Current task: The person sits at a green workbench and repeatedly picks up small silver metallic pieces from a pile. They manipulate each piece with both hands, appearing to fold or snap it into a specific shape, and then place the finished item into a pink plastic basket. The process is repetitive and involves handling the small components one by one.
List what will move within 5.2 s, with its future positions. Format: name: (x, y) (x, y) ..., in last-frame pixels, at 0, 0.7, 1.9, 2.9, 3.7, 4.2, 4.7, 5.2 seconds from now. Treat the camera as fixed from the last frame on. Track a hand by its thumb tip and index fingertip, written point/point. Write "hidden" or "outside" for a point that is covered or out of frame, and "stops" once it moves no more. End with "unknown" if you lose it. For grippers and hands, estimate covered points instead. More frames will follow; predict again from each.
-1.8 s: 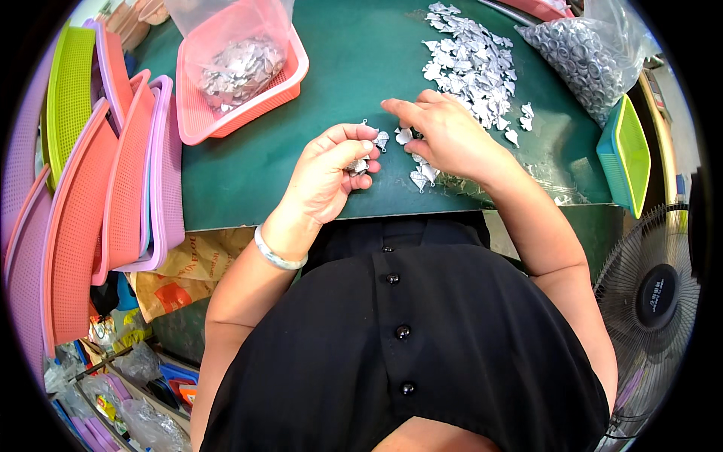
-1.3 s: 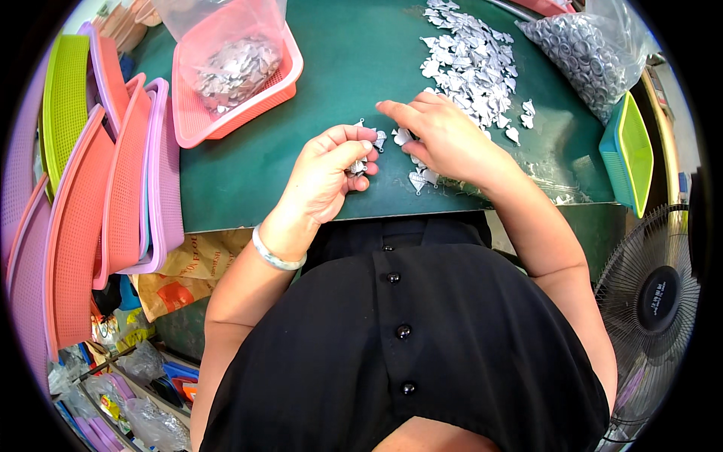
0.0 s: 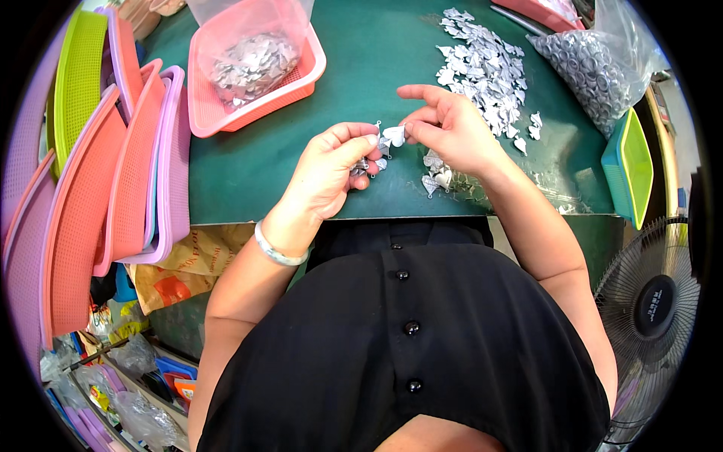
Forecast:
handful of silver spade charms: (360, 166) (340, 161) (334, 159) (340, 164) (335, 154) (343, 158) (345, 163) (316, 152)
silver spade charm: hidden (368, 130) (371, 135) (352, 146) hidden hidden hidden hidden
silver spade charm: hidden hidden (375, 167) (376, 166) (384, 148) (381, 145) (364, 149) hidden
left hand: (372, 137)/(374, 137) (341, 137)/(347, 129) (333, 134)/(340, 129) (342, 139)/(340, 142) (352, 144)/(347, 124) (338, 133)/(348, 128) (344, 133)/(354, 129) (323, 136)/(323, 125)
right hand: (412, 129)/(402, 97) (394, 151)/(373, 114) (384, 135)/(361, 107) (385, 174)/(363, 130) (395, 144)/(379, 118) (391, 141)/(378, 113) (375, 135)/(364, 109) (380, 168)/(359, 131)

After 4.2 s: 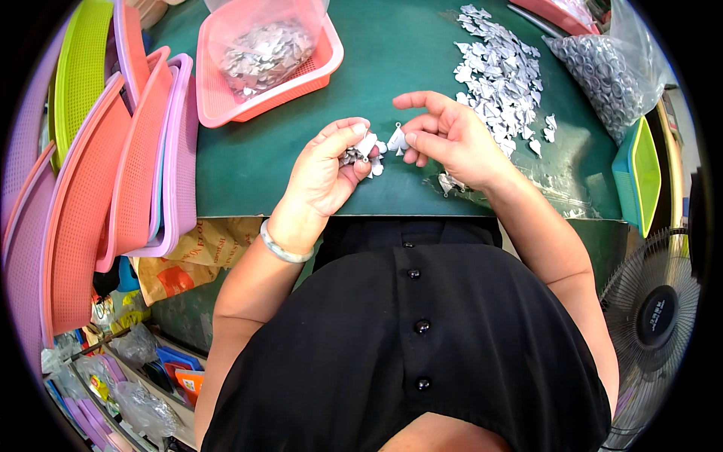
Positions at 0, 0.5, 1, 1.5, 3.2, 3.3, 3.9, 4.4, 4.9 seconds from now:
handful of silver spade charms: (358, 151) (361, 157) (331, 145) (327, 156) (356, 154) (356, 153) (378, 148) (396, 152) (395, 161)
silver spade charm: (398, 140) (380, 143) hidden hidden hidden hidden hidden hidden hidden
left hand: (354, 126)/(364, 121) (361, 126)/(371, 123) (338, 129)/(339, 118) (329, 128)/(338, 125) (359, 125)/(371, 128) (360, 124)/(371, 127) (378, 115)/(391, 119) (400, 126)/(407, 120) (402, 132)/(407, 119)
right hand: (409, 136)/(395, 107) (393, 130)/(382, 102) (396, 164)/(376, 124) (403, 161)/(382, 134) (415, 121)/(405, 101) (416, 120)/(406, 101) (426, 123)/(412, 96) stops

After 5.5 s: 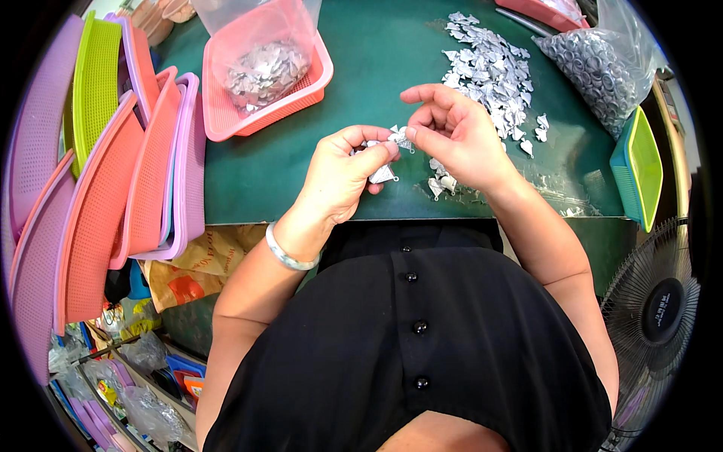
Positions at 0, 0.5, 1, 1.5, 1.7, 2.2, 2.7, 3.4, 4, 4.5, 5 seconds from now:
handful of silver spade charms: (381, 171) (382, 174) (378, 172) outside hidden hidden hidden hidden hidden hidden hidden
silver spade charm: (400, 137) (401, 141) (408, 137) (422, 119) (428, 115) (426, 104) (416, 121) (414, 125) (409, 127) (373, 137) (343, 145)
left hand: (391, 142)/(391, 139) (394, 145)/(394, 143) (388, 144)/(393, 143) outside (244, 16)/(256, 9) (405, 114)/(411, 109) (405, 123)/(405, 126) (398, 121)/(406, 126) (393, 123)/(399, 131) (375, 158)/(369, 149) (417, 181)/(410, 171)
right hand: (412, 129)/(405, 102) (412, 133)/(404, 106) (419, 128)/(409, 104) (433, 112)/(424, 91) (439, 108)/(429, 86) (443, 98)/(436, 72) (431, 114)/(427, 86) (431, 116)/(427, 91) (438, 116)/(428, 99) (456, 168)/(437, 137) (444, 168)/(427, 142)

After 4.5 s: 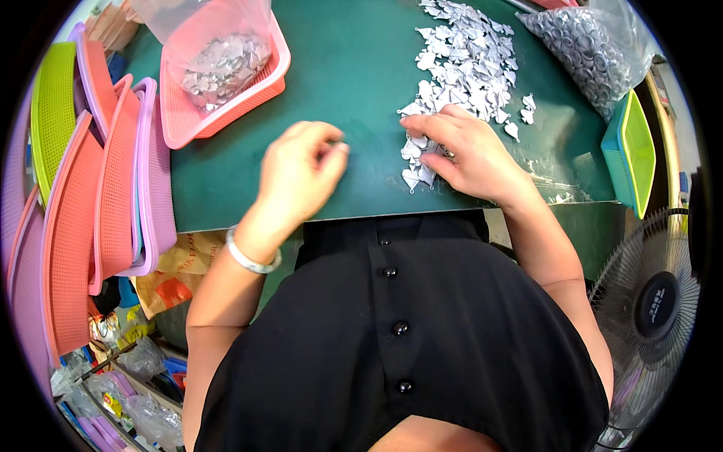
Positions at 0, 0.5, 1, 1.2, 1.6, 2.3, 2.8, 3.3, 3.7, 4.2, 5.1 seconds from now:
silver spade charm: (335, 130) (305, 141) stops
small bunch of silver spade charms: hidden (394, 167) (363, 154) (368, 155) (368, 155) (384, 146) (378, 150) (371, 155) (375, 161) (373, 161) (374, 150)
silver spade charm: hidden hidden hidden hidden hidden (414, 146) (406, 129) (403, 127) (400, 137) (397, 137) (389, 128)
left hand: (342, 151)/(336, 141) (390, 172)/(382, 162) (359, 148)/(362, 140) (358, 152)/(364, 123) (354, 149)/(363, 119) (411, 156)/(400, 144) (399, 128)/(398, 136) (389, 121)/(399, 124) (394, 137)/(403, 119) (391, 138)/(400, 124) (381, 127)/(394, 114)
right hand: (433, 156)/(410, 124) (419, 157)/(398, 130) (414, 163)/(393, 135) (412, 163)/(394, 136) (412, 144)/(397, 116) (446, 151)/(425, 119) (447, 140)/(437, 106) (441, 130)/(430, 104) (441, 129)/(432, 103) (441, 126)/(430, 100) (431, 135)/(419, 109)

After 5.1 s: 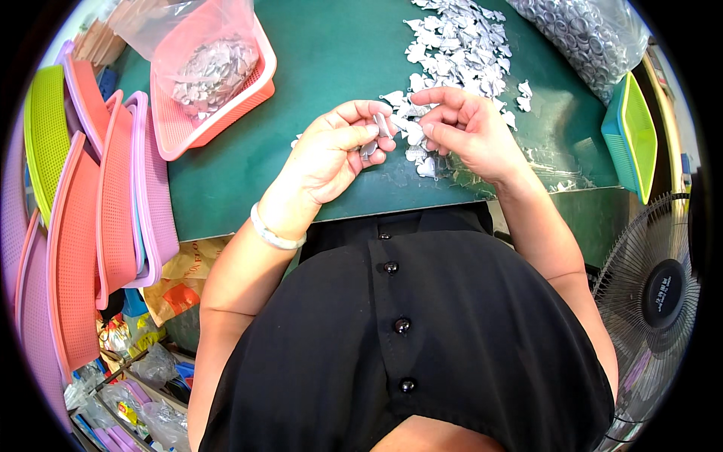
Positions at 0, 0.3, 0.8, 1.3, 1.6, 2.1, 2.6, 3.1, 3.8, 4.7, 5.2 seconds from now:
small bunch of silver spade charms: (368, 148) (368, 147) (363, 144) (352, 133) (355, 132) (368, 152) (373, 146) (367, 137) (358, 126) (365, 109) (369, 100)
silver spade charm: (415, 132) (419, 130) (423, 136) hidden hidden hidden (404, 122) hidden hidden hidden hidden
silver spade charm: hidden hidden hidden hidden hidden hidden hidden (397, 121) (380, 104) hidden hidden
silver spade charm: (393, 98) (393, 98) (393, 98) (393, 98) (393, 98) (393, 98) (392, 98) (392, 97) (401, 86) hidden hidden
left hand: (373, 124)/(386, 110) (376, 120)/(386, 111) (378, 117)/(378, 113) (385, 124)/(385, 116) (387, 124)/(389, 118) (376, 122)/(384, 121) (364, 111)/(384, 114) (395, 137)/(385, 115) (370, 92)/(375, 102) (400, 118)/(392, 98) (398, 111)/(391, 109)
right hand: (426, 129)/(412, 103) (431, 121)/(411, 104) (421, 124)/(407, 115) (406, 132)/(395, 123) (401, 132)/(393, 120) (404, 132)/(397, 115) (411, 129)/(384, 98) (399, 99)/(387, 76) (412, 78)/(404, 60) (433, 95)/(416, 70) (435, 96)/(421, 75)

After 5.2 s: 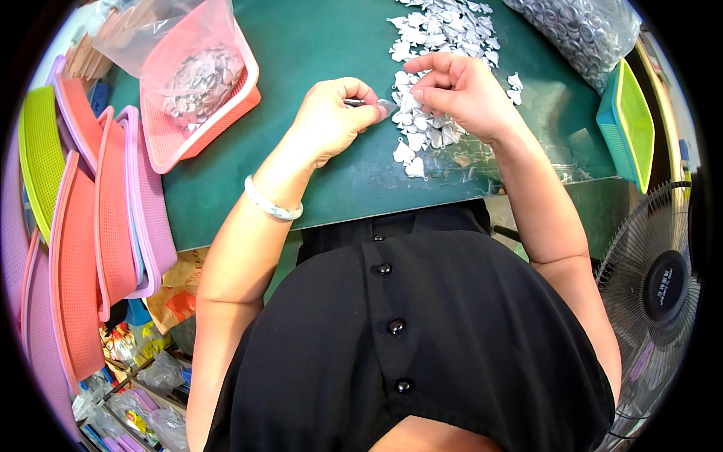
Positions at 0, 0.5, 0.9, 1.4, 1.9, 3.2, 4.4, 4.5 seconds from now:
small bunch of silver spade charms: (355, 103) (362, 129) (362, 117) outside hidden hidden hidden hidden
left hand: (385, 112)/(378, 111) (383, 101)/(378, 101) (377, 86)/(377, 89) outside (341, 23)/(332, 5) (382, 77)/(405, 95) (383, 145)/(384, 133) (380, 149)/(383, 133)
right hand: (422, 94)/(407, 73) (420, 90)/(406, 69) (391, 84)/(381, 65) (422, 122)/(397, 100) (440, 124)/(413, 98) (430, 101)/(415, 72) (448, 145)/(420, 109) (447, 146)/(419, 110)

